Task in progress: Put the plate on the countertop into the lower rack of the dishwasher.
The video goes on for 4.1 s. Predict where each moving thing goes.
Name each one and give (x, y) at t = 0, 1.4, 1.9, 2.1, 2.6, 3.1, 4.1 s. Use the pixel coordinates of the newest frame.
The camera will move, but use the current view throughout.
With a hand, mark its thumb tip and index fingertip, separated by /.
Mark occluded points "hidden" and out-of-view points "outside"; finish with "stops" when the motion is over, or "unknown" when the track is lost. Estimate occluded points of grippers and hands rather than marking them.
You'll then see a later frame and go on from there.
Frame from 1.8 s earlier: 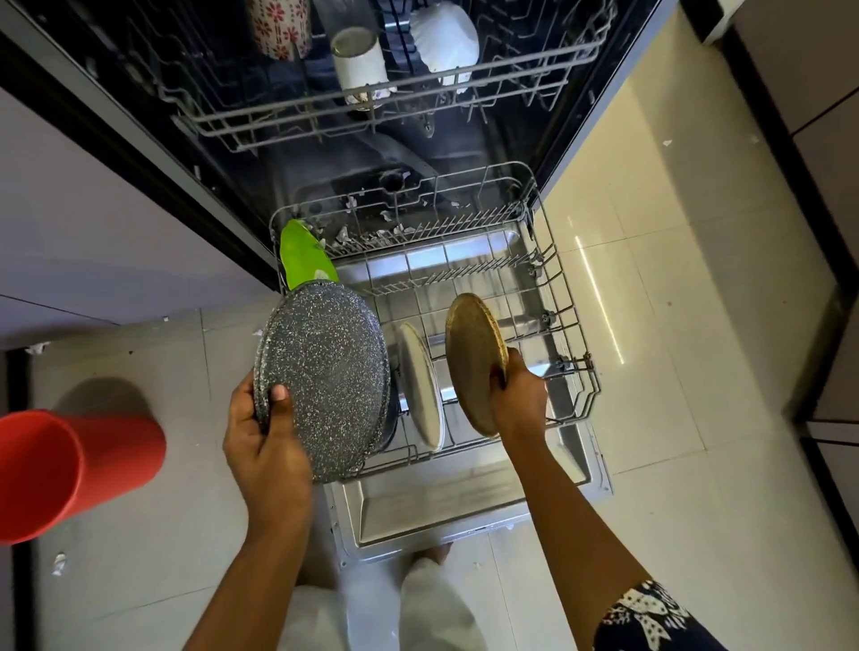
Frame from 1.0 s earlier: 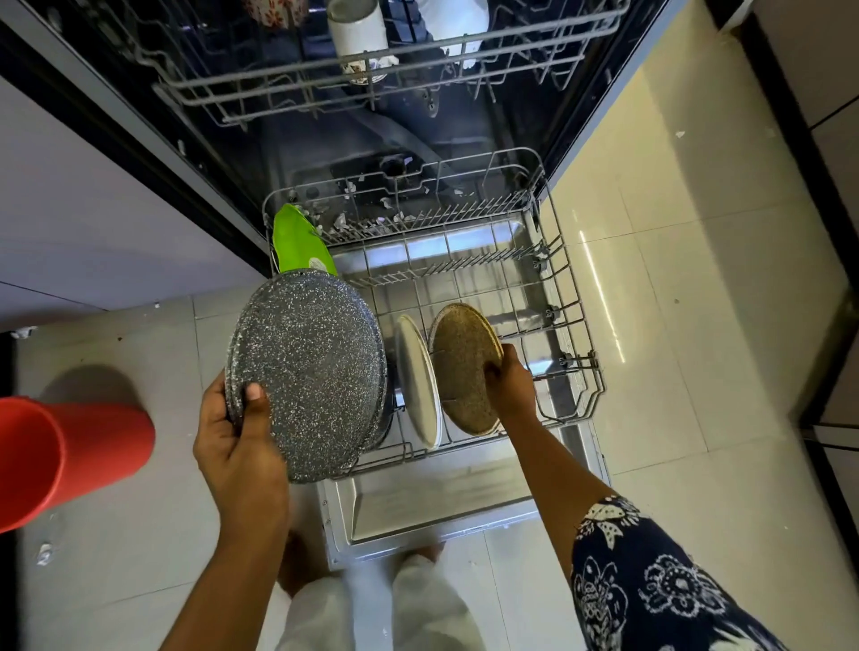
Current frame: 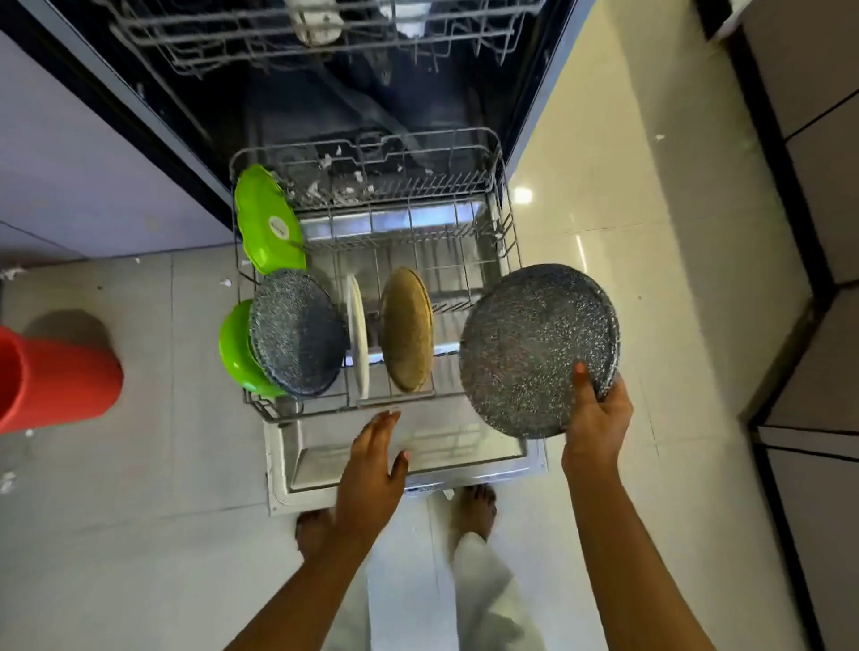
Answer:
dark grey speckled plate: (540, 350) (463, 329) (454, 326) (453, 327) (454, 325) (433, 341) hidden
left hand: (406, 449)/(395, 411) (404, 459)/(384, 402) (401, 461)/(383, 402) (400, 449)/(384, 400) (402, 463)/(394, 397) (357, 389)/(349, 364) unknown
right hand: (574, 360)/(580, 353) (485, 322)/(488, 312) (470, 315)/(478, 303) (466, 325)/(476, 306) (468, 317)/(477, 302) (431, 320)/(432, 303) unknown

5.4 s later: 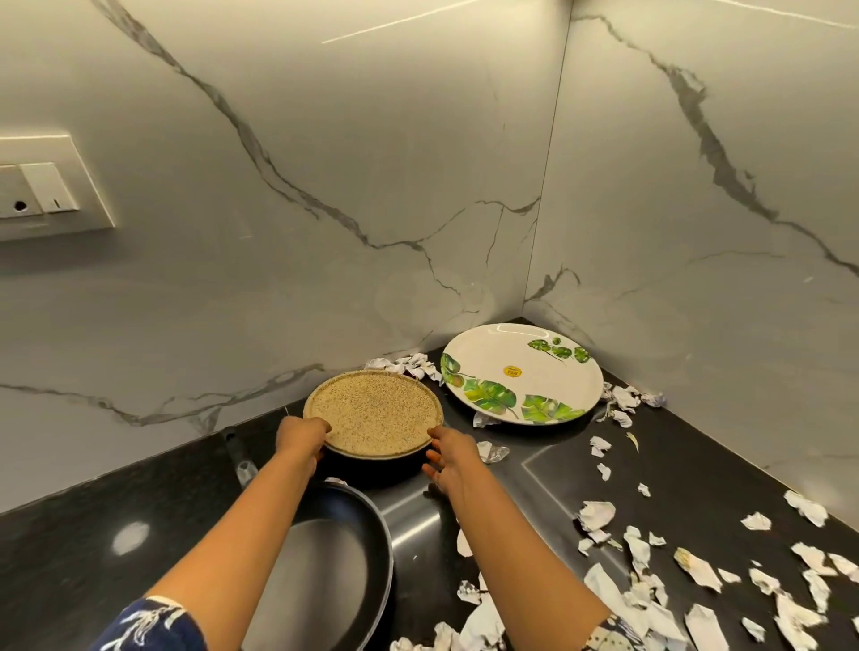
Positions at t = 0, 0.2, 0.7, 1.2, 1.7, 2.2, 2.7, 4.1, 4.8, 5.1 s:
tan speckled plate: (373, 413) (374, 408) (387, 391) (402, 370) (395, 363) hidden hidden hidden hidden hidden
white plate with green leaf print: (521, 373) (521, 373) (521, 373) (524, 373) (547, 354) outside hidden hidden hidden hidden
left hand: (327, 432)/(315, 429) (333, 427)/(327, 415) (344, 389)/(342, 374) (361, 362)/(368, 353) (345, 357)/(355, 349) outside unknown
right hand: (425, 431)/(429, 433) (419, 436)/(421, 437) (532, 439)/(524, 434) (544, 402)/(551, 408) (572, 385)/(572, 371) unknown

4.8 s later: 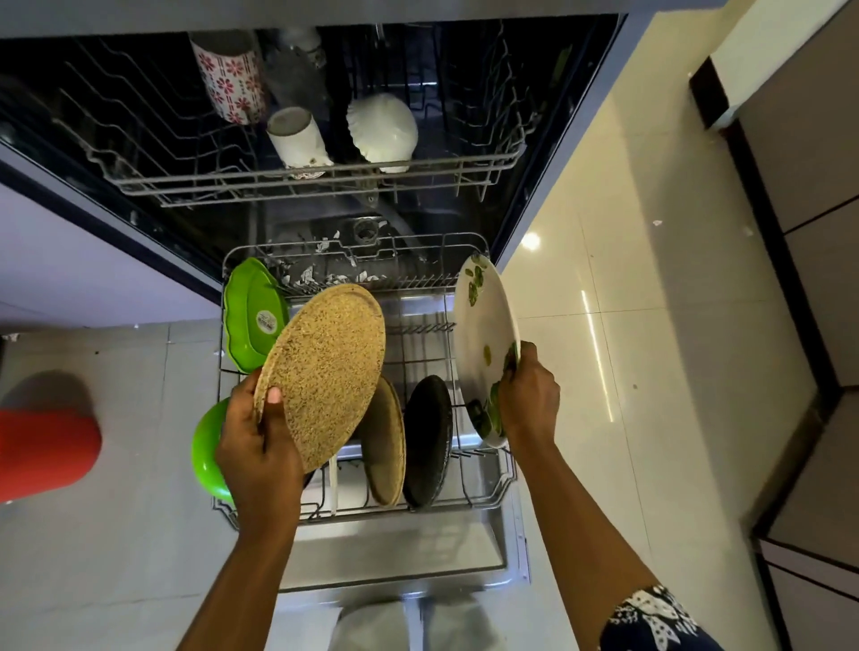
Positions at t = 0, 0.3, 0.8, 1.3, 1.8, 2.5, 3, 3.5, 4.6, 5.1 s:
tan speckled plate: (321, 376) (318, 368) (298, 362) (301, 398) (310, 402) (325, 399) (313, 404) (329, 408) (347, 407) (349, 410)
white plate with green leaf print: (486, 350) (487, 350) (495, 366) (481, 423) (483, 419) (465, 394) (468, 389) (478, 402) (485, 413) (481, 430)
left hand: (271, 391)/(264, 370) (266, 384)/(262, 364) (250, 377)/(247, 359) (252, 406)/(250, 387) (258, 411)/(256, 391) (272, 404)/(270, 388) (265, 409)/(264, 393) (276, 409)/(275, 393) (292, 407)/(290, 392) (298, 409)/(296, 394)
right hand: (515, 360)/(517, 358) (511, 361)/(512, 358) (529, 379)/(531, 374) (512, 430)/(515, 421) (509, 423)/(515, 422) (476, 372)/(487, 363) (485, 392)/(493, 385) (478, 420)/(500, 408) (497, 453)/(507, 435) (466, 475)/(491, 445)

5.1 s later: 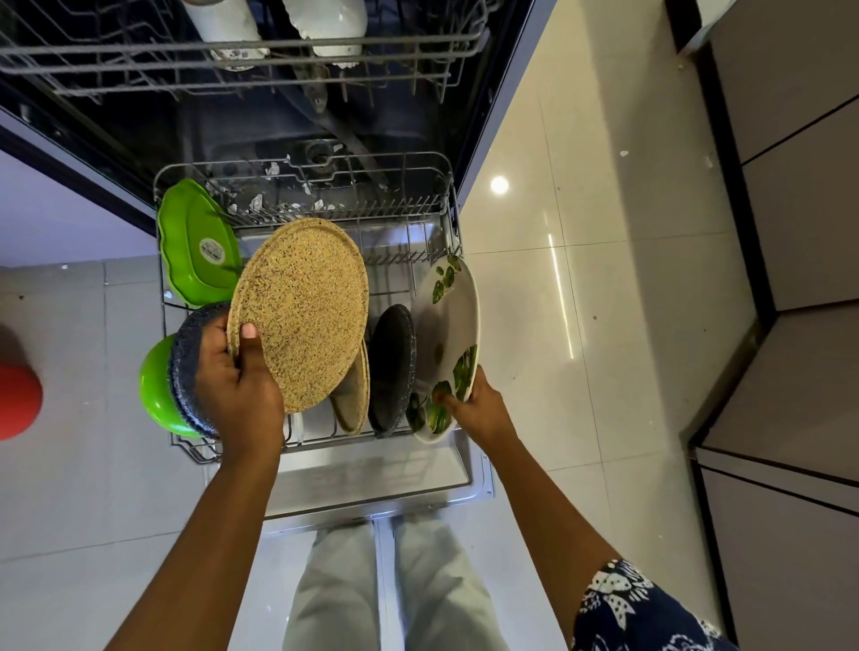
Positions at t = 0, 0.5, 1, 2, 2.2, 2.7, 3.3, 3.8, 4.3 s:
tan speckled plate: (298, 314) (299, 284) (387, 225) (414, 213) (414, 218) (414, 218) (393, 221) stops
left hand: (244, 322)/(243, 309) (221, 291)/(225, 276) (275, 309)/(257, 285) (303, 348)/(287, 316) (303, 346)/(288, 317) (303, 348)/(286, 319) outside unknown
right hand: (430, 392)/(455, 365) (433, 264)/(461, 215) (427, 197)/(433, 195) (427, 183)/(437, 175) (430, 177)/(440, 168) (421, 186)/(446, 163) (19, 415)/(64, 411) unknown

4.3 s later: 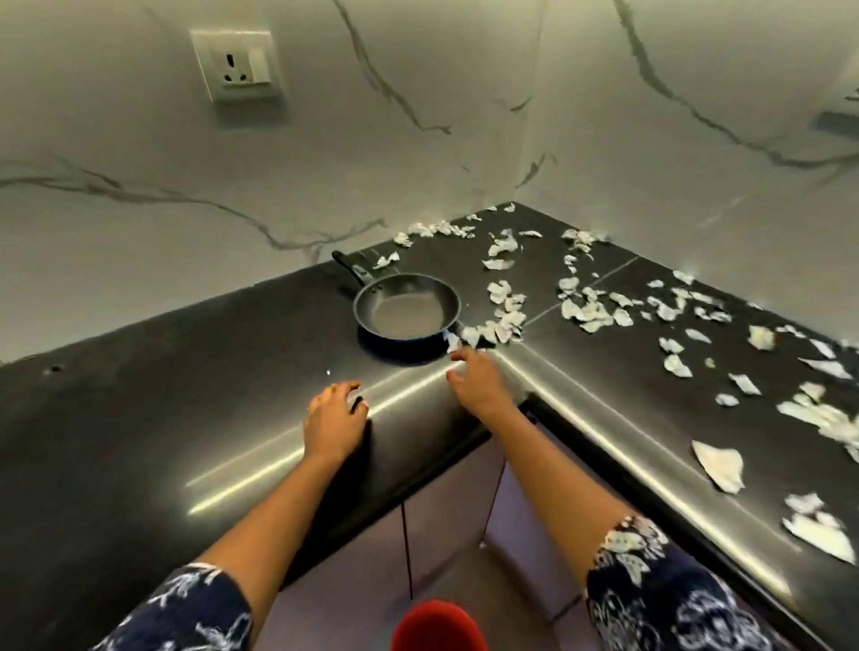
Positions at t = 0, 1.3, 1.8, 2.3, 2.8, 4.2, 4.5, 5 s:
blue frying pan with black interior: (407, 309) (331, 324) (347, 303) (563, 642) outside outside outside outside
left hand: (362, 405)/(356, 387) (286, 344)/(274, 330) (289, 313)/(285, 286) (446, 589)/(463, 555) outside outside outside outside
right hand: (452, 373)/(452, 359) (409, 302)/(395, 281) (428, 320)/(433, 299) outside outside outside outside outside

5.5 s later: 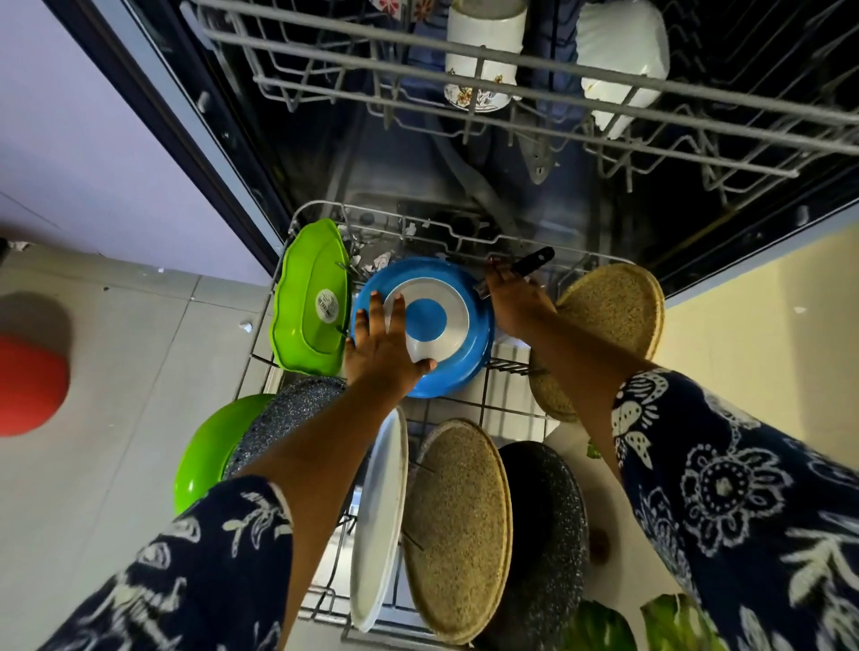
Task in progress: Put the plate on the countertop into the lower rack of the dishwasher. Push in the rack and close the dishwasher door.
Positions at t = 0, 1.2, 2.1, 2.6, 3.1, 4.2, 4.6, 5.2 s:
blue frying pan with black interior: (423, 326) (467, 201) (467, 201) (467, 201) (467, 201) hidden hidden hidden
lower wire dishwasher rack: (450, 407) (450, 407) (454, 337) (475, 248) (480, 211) (472, 255) hidden hidden
stainless steel dishwasher door: (418, 513) (418, 513) (418, 513) (418, 513) (418, 513) (418, 513) (418, 513) (416, 539)
left hand: (430, 360)/(396, 290) outside/(286, 650) (284, 457)/(344, 448) (313, 332)/(357, 341) (334, 253)/(371, 278) (312, 637)/(332, 617) outside outside
right hand: (497, 302)/(488, 258) outside (567, 543)/(539, 509) (579, 399)/(550, 384) (582, 324)/(553, 317) outside outside outside

